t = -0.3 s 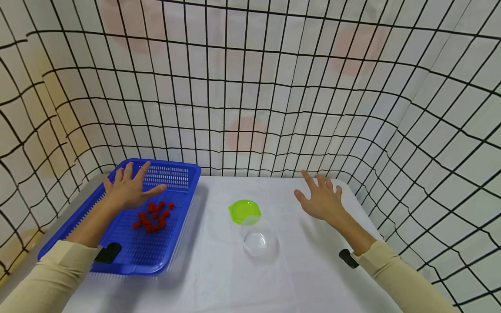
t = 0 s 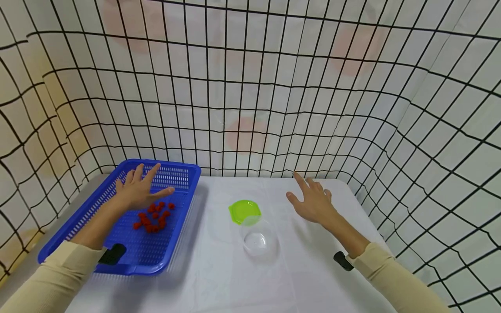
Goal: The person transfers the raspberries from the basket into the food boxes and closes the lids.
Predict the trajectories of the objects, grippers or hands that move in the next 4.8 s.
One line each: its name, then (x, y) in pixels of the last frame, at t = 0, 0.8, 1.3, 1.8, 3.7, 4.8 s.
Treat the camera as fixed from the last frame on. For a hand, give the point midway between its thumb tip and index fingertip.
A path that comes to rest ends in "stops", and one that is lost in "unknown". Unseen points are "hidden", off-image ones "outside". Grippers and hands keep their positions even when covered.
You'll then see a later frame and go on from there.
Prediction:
left hand: (170, 176) (192, 179) (182, 179) (166, 181) unknown
right hand: (295, 183) (276, 211) (274, 222) (274, 223) (273, 225) (269, 225)

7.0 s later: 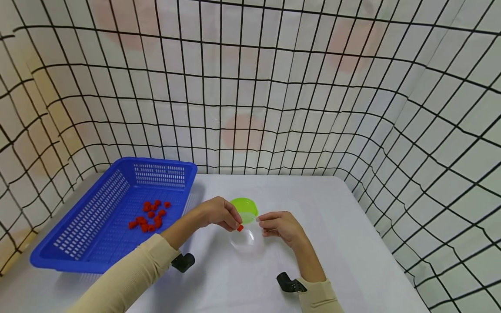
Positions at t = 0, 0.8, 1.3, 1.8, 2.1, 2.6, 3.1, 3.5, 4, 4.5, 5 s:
red raspberry: (240, 228) (248, 244) stops
red raspberry: (132, 224) (132, 224) (132, 224) (132, 224) (132, 224) (132, 224) (132, 224) (134, 223) (133, 221) (145, 203) (178, 189)
left hand: (244, 223) (242, 219) (205, 184) (167, 187) (149, 202) (136, 208) (137, 218) (138, 221) (136, 216) (149, 198) (184, 187)

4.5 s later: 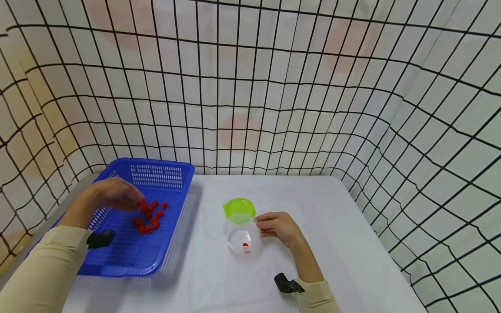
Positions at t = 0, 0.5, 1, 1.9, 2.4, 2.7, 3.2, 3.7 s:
red raspberry: (142, 203) (174, 189) (211, 200) (235, 226) (243, 232) stops
left hand: (146, 199) (181, 188) (216, 197) (240, 221) (239, 223) (237, 219) (219, 195) (186, 184)

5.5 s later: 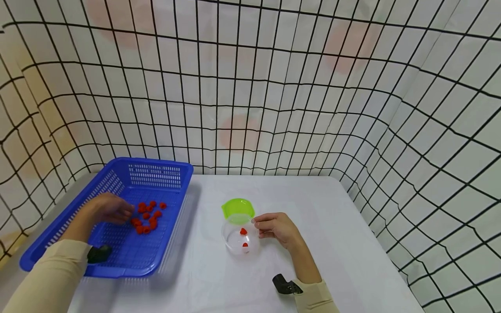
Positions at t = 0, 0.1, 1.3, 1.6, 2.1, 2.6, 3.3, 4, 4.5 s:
red raspberry: (135, 222) (135, 222) (135, 220) (142, 209) (168, 200) (183, 196) (222, 210) (234, 227) (238, 231)

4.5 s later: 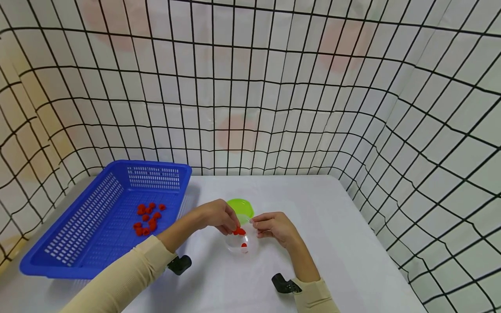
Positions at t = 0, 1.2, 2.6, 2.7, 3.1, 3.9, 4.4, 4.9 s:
left hand: (242, 227) (223, 199) (149, 191) (147, 194) (142, 198) (141, 205) stops

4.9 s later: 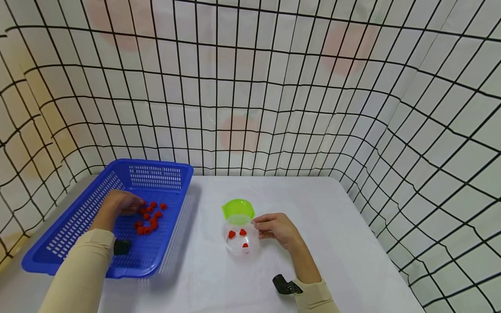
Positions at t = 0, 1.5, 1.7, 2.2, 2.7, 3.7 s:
red raspberry: (144, 205) (191, 179) (206, 187) (234, 212) (240, 226) (246, 240)
left hand: (144, 204) (194, 178) (209, 186) (238, 210) (243, 222) (240, 218)

